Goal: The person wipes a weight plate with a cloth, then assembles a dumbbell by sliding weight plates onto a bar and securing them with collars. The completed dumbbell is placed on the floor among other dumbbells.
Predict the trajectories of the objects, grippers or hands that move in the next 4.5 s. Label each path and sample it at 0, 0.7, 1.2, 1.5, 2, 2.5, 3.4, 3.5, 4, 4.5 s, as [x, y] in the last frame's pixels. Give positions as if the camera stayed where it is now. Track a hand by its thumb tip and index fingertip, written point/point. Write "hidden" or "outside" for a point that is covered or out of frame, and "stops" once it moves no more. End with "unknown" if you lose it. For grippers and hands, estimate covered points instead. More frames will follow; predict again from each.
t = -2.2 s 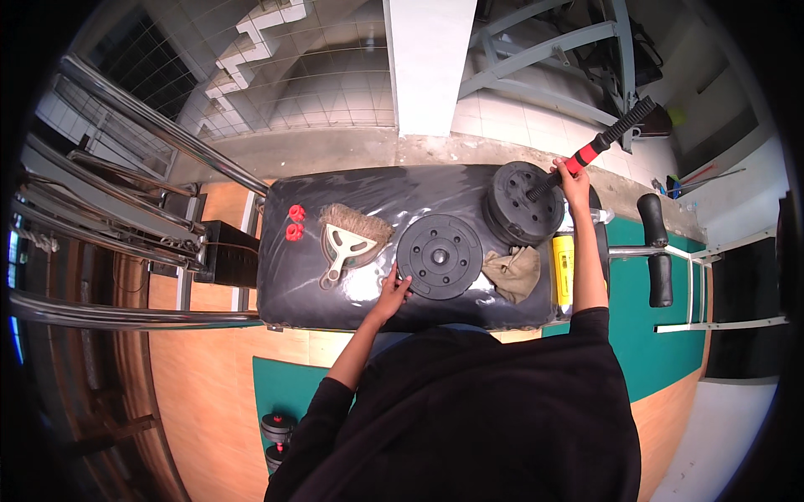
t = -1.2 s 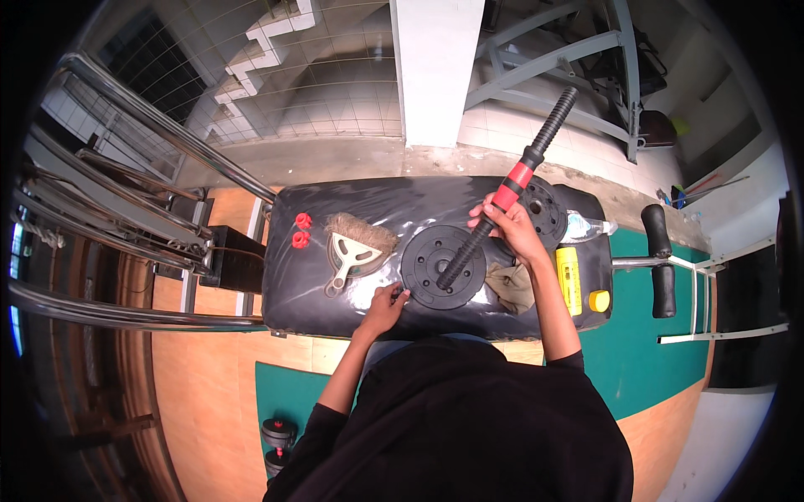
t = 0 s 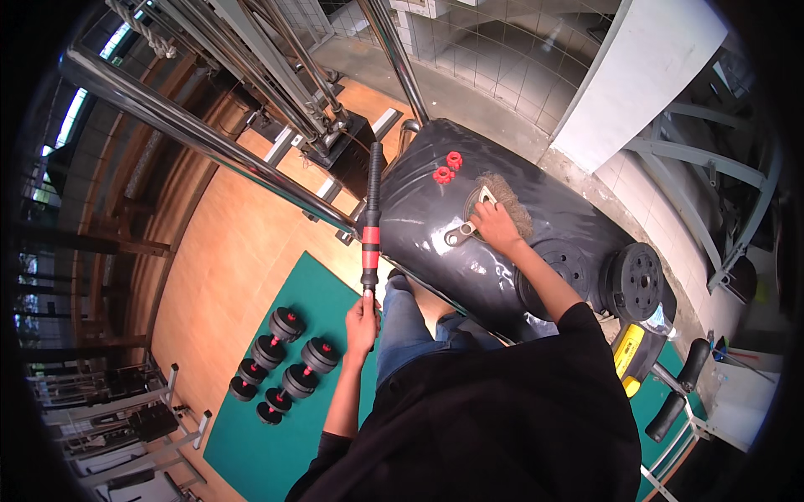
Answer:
black and red dumbbell bar: [371, 247] [426, 240] [429, 230] [439, 217] [500, 189] [487, 233] [446, 157] [419, 153] [371, 149] [358, 161]
white hand brush: [494, 207] [482, 214] [571, 195] [515, 187] [498, 255] [506, 264] [506, 186] [553, 215] [543, 224] [507, 204]
left hand: [367, 292]/[379, 310] [390, 265]/[367, 266] [384, 246]/[366, 263] [393, 238]/[378, 265] [449, 208]/[442, 236] [474, 183]/[483, 183] [365, 105]/[374, 113] [337, 106]/[344, 113] [285, 126]/[296, 132] [280, 147]/[290, 151]
right hand: [482, 226]/[474, 220] [504, 204]/[513, 198] [576, 189]/[585, 190] [530, 185]/[542, 182] [514, 217]/[527, 204] [503, 229]/[523, 236] [529, 184]/[535, 183] [563, 216]/[568, 216] [561, 222]/[570, 227] [501, 218]/[496, 207]

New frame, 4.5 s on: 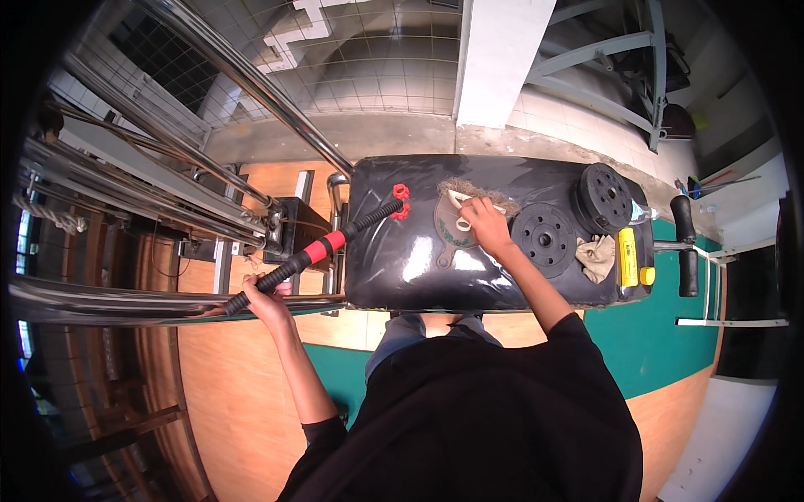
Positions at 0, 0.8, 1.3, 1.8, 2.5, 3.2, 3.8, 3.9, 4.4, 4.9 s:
black and red dumbbell bar: [325, 246] [480, 259] [525, 298] [535, 229] [542, 192] [551, 140] [542, 146] [543, 147] [554, 125] [543, 76]
white hand brush: [470, 206] [458, 222] stops
clear spray bottle: [641, 215] [641, 215] [641, 215] [641, 215] [645, 202] [652, 227] [644, 218] [647, 213] [635, 228] [626, 248]
left hand: [246, 274]/[257, 272] [394, 251]/[398, 244] [484, 311]/[472, 309] [530, 256]/[522, 273] [542, 231]/[532, 235] [537, 181]/[525, 166] [531, 188]/[520, 173] [531, 190]/[522, 176] [546, 173]/[545, 168] [554, 129]/[549, 121]
right hand: [471, 220]/[462, 214] [536, 258]/[517, 247] [575, 282]/[561, 284] [628, 224]/[621, 235] [655, 188]/[659, 189] [645, 191]/[628, 182] [635, 177]/[623, 173] [639, 174]/[628, 171] [614, 196]/[603, 196] [600, 220]/[593, 220]

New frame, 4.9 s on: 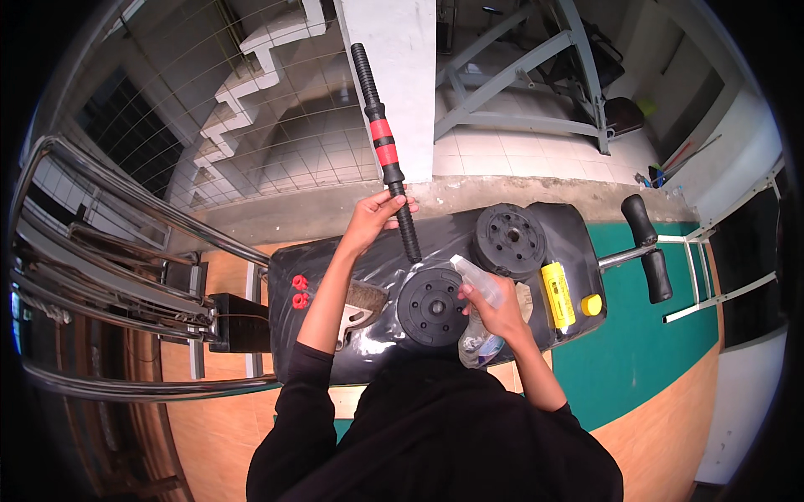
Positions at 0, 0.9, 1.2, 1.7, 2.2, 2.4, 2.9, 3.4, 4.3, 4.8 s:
black and red dumbbell bar: [383, 142] [451, 271] [457, 280] [458, 272] [430, 265] [417, 273] [408, 282] [401, 319] [429, 291] [425, 292]
clear spray bottle: [479, 323] [509, 310] [530, 326] [580, 292] [567, 245] [555, 253] [558, 248] stops
beige cloth: [520, 302] [520, 302] [520, 302] [520, 302] [520, 302] [520, 302] [520, 302] [499, 305] [407, 306] [405, 299]
left hand: [402, 198]/[406, 187] [416, 303]/[410, 289] [422, 311]/[417, 298] [430, 305]/[424, 293] [424, 304]/[412, 297] [417, 313]/[406, 306] [410, 324]/[397, 316] [395, 359]/[384, 354] [388, 352]/[387, 333] [394, 340]/[389, 319]
right hand: [461, 288]/[461, 287] [502, 274]/[502, 273] [511, 294]/[512, 293] [603, 252]/[601, 246] [595, 221]/[594, 240] [573, 229]/[569, 242] [571, 242]/[575, 257] [487, 321]/[496, 302] [388, 334]/[376, 320] [421, 304]/[409, 296]

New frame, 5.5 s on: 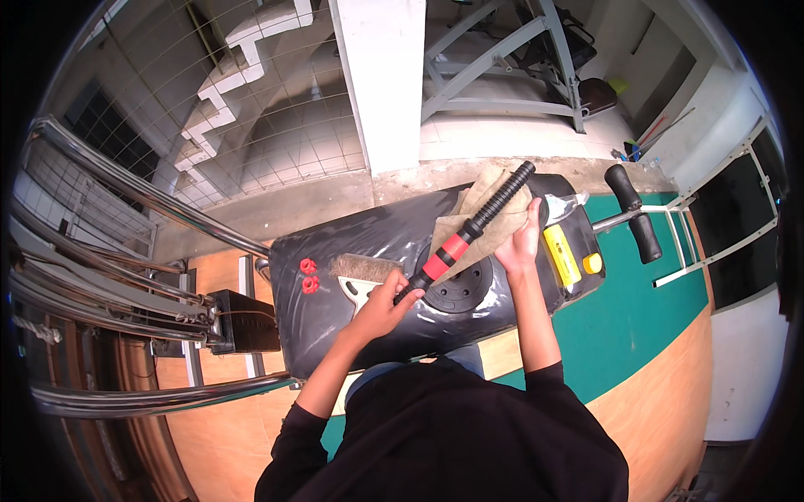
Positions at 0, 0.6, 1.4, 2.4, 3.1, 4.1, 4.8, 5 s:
black and red dumbbell bar: [445, 256] [448, 283] [406, 199] [457, 232] [427, 259] [412, 273] [415, 256] [446, 242]
beige cloth: [484, 223] [508, 212] [389, 255] [445, 255] [453, 269] [405, 279] [406, 268] [445, 262]
left hand: [418, 293]/[402, 291] [426, 321]/[408, 312] [380, 253]/[393, 251] [406, 251]/[404, 245] [382, 180]/[399, 200] [358, 184]/[371, 214] [362, 189]/[362, 201] [378, 215]/[321, 191]
right hand: [539, 198]/[501, 178] [568, 177]/[528, 170] [422, 274]/[397, 252] [446, 229]/[445, 223] [428, 281]/[434, 250] [407, 281]/[425, 230] [402, 266]/[408, 242] [438, 260]/[432, 238]

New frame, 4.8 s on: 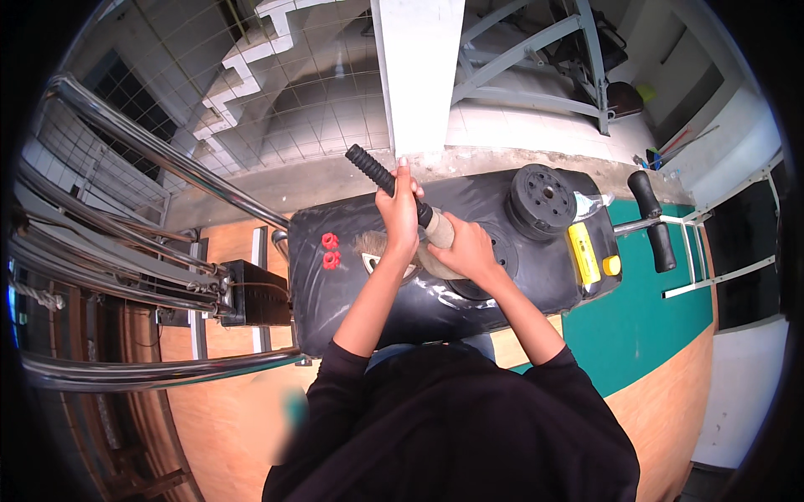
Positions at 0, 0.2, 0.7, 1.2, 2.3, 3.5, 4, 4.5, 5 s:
black and red dumbbell bar: [447, 238] [478, 227] [486, 227] [409, 247] [424, 285] [461, 227] [433, 225] [373, 209] [411, 248]
beige cloth: [440, 250] [478, 247] [501, 215] [555, 200] [525, 192] [474, 232] [445, 235] [510, 234] [425, 299]
left hand: [401, 165]/[398, 177] [417, 193]/[360, 162] [441, 248]/[432, 242] [367, 273]/[359, 267] [408, 322]/[388, 328] [432, 211]/[426, 216] [392, 140]/[399, 163] [298, 150]/[306, 169] [386, 153]/[381, 177]
right hand: [432, 247]/[440, 224] [469, 245]/[464, 223] [494, 238]/[480, 216] [569, 205]/[561, 190] [529, 193]/[530, 182] [461, 245]/[465, 218] [447, 263]/[433, 227] [503, 245]/[506, 219] [433, 279]/[414, 283]

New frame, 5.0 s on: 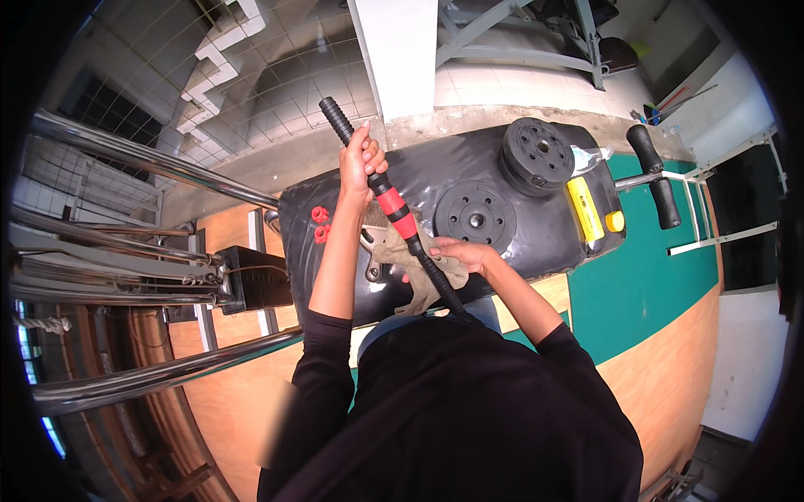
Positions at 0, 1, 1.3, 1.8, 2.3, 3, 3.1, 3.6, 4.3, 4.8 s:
black and red dumbbell bar: [398, 215] [437, 164] [518, 217] [537, 226] [531, 230] [537, 232] [544, 235] [556, 243] [569, 265] [565, 261]
beige cloth: [420, 266] [558, 295] [619, 229] [589, 181] [599, 173] stops
black weight plate: [475, 220] [475, 220] [475, 220] [475, 220] [475, 220] [475, 220] [475, 220] [475, 220] [470, 226] [485, 182]
left hand: [362, 119]/[359, 144] [404, 87]/[400, 105] [519, 141]/[508, 160] [507, 152]/[506, 176] [473, 175]/[483, 197] [424, 244]/[418, 251] [427, 247]/[425, 251] [445, 222]/[423, 210] [462, 232]/[452, 192] [469, 199]/[472, 152]
right hand: [426, 245]/[407, 250] [552, 289]/[558, 281] [639, 217]/[624, 210] [571, 192]/[585, 173] [552, 228]/[546, 216] [550, 242]/[554, 241] [558, 246]/[563, 242] [570, 250]/[580, 249] [580, 269]/[587, 287] [577, 265]/[583, 280]

